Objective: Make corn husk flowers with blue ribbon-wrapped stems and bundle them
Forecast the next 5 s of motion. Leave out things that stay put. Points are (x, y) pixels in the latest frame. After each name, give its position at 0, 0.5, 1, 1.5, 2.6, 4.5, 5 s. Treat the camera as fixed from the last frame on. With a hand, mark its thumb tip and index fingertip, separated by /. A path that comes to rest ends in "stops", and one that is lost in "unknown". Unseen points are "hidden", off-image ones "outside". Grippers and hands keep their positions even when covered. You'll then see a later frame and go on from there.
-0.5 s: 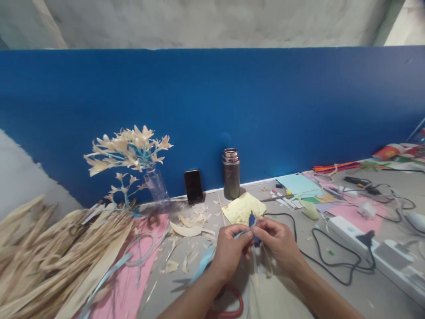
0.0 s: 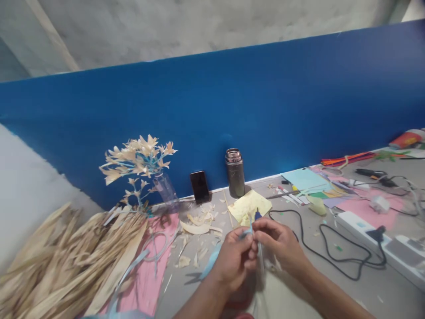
corn husk flower with blue ribbon-wrapped stem: (252, 227) (240, 241) (231, 238) (229, 251) (232, 255) (236, 206) (234, 208)
blue hot glue gun: (258, 218) (258, 218) (258, 218) (258, 218) (258, 218) (264, 230) (264, 231)
left hand: (258, 234)/(255, 236) (240, 264)/(241, 269) (229, 244)/(232, 253) (226, 254)/(231, 258) (227, 265)/(223, 271) (232, 214)/(234, 218) (231, 214)/(232, 218)
right hand: (255, 231)/(254, 231) (240, 240)/(237, 243) (232, 228)/(234, 235) (225, 245)/(234, 257) (231, 246)/(234, 248) (271, 223)/(272, 228) (273, 237)/(266, 230)

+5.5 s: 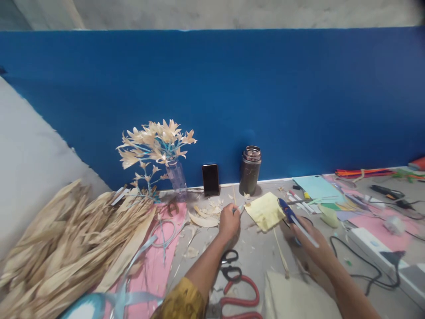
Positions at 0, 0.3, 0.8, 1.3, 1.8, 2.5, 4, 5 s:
corn husk flower with blue ribbon-wrapped stem: (246, 205) (247, 204) (253, 207) (254, 207) (253, 208) (248, 208) (278, 223) (280, 225)
blue hot glue gun: (290, 215) (286, 219) (278, 224) (278, 224) (275, 223) hidden (278, 236) (278, 236)
right hand: (292, 227)/(286, 218) (287, 229)/(284, 226) (279, 235)/(276, 238) stops

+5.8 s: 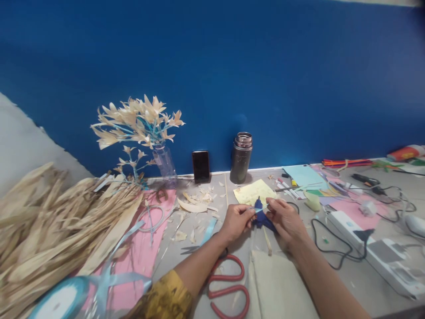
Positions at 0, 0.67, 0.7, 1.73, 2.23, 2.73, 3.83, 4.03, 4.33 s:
corn husk flower with blue ribbon-wrapped stem: (264, 208) (250, 194) (250, 194) (248, 194) (248, 194) (247, 192) (261, 205) stops
left hand: (257, 209)/(255, 219) (248, 202)/(244, 207) (248, 201)/(243, 207) (246, 200)/(240, 207) (246, 200)/(240, 208) (244, 199)/(239, 207) (255, 210)/(250, 216) stops
right hand: (268, 200)/(269, 202) (273, 198)/(271, 201) (274, 197)/(273, 202) (273, 197)/(271, 202) (276, 195)/(272, 202) (281, 196)/(282, 216) (267, 201)/(264, 199) (266, 200)/(265, 202) (266, 199)/(268, 205)

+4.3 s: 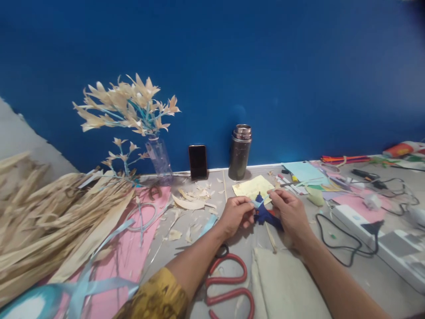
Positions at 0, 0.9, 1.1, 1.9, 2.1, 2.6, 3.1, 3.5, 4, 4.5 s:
corn husk flower with blue ribbon-wrapped stem: (264, 201) (265, 202) (262, 201) (242, 182) (241, 183) (240, 181) (240, 184) (241, 184) (241, 185) (238, 179)
blue hot glue gun: (267, 216) (267, 216) (267, 216) (270, 205) (288, 192) (261, 196) (256, 196) (257, 196) (256, 196) (262, 197)
left hand: (256, 204)/(254, 209) (259, 206)/(256, 213) (254, 205)/(250, 210) (239, 190)/(238, 195) (240, 191)/(237, 195) (232, 194)/(236, 196) (235, 194)/(233, 199) (235, 194)/(233, 201) (236, 195)/(234, 201) (233, 190)/(232, 197)
right hand: (269, 191)/(270, 198) (271, 190)/(272, 199) (270, 190)/(268, 199) (276, 212)/(272, 207) (285, 196)/(283, 199) (261, 203)/(259, 211) (259, 204)/(261, 215) (261, 204)/(261, 214) (260, 205)/(257, 210) (266, 205)/(264, 204)

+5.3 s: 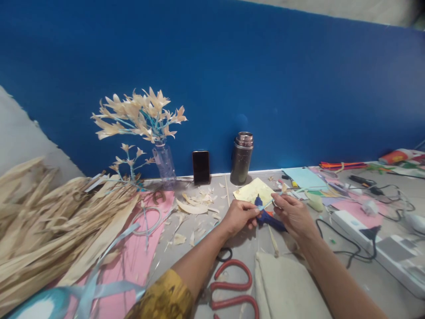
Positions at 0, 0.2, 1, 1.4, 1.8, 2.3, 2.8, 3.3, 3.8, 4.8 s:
corn husk flower with blue ribbon-wrapped stem: (268, 204) (270, 205) (271, 206) (271, 205) (272, 206) (249, 167) (170, 195) (197, 215) (216, 215) (218, 220)
small white piece of tape: hidden hidden hidden hidden hidden hidden (210, 281) (208, 282) (212, 244) (210, 249)
left hand: (263, 210)/(262, 218) (264, 209)/(262, 219) (263, 212)/(262, 223) (260, 214)/(266, 221) (263, 217)/(267, 224) (241, 187)/(244, 190) (169, 224)/(172, 226) (194, 238)/(196, 242) (210, 242)/(212, 248) (210, 246)/(213, 253)
right hand: (273, 195)/(273, 200) (274, 195)/(279, 202) (275, 195)/(278, 202) (275, 195)/(281, 205) (275, 194)/(282, 206) (271, 200)/(269, 199) (240, 229)/(243, 237) (218, 272)/(218, 282) (212, 246)/(216, 249) (216, 236)/(218, 247)

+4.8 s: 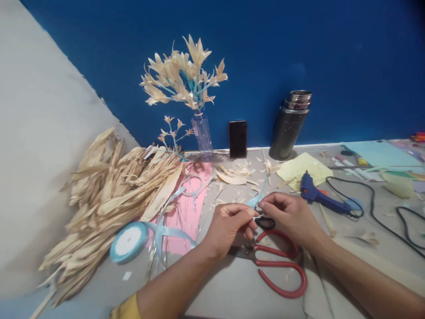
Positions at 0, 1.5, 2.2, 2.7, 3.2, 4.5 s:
corn husk flower with blue ribbon-wrapped stem: (264, 188) (265, 191) (264, 192) (249, 188) (242, 191) (241, 196)
small white piece of tape: (257, 213) (257, 208) (258, 212) (250, 214) stops
left hand: (257, 210)/(259, 217) (264, 220)/(262, 224) (260, 214)/(259, 215) (253, 205)/(248, 211) (248, 212)/(243, 215) (254, 212)/(246, 211)
right hand: (260, 203)/(262, 213) (257, 208)/(267, 217) (259, 214)/(266, 222) (249, 225)/(252, 226) (248, 226)/(254, 231) (253, 228)/(257, 234)

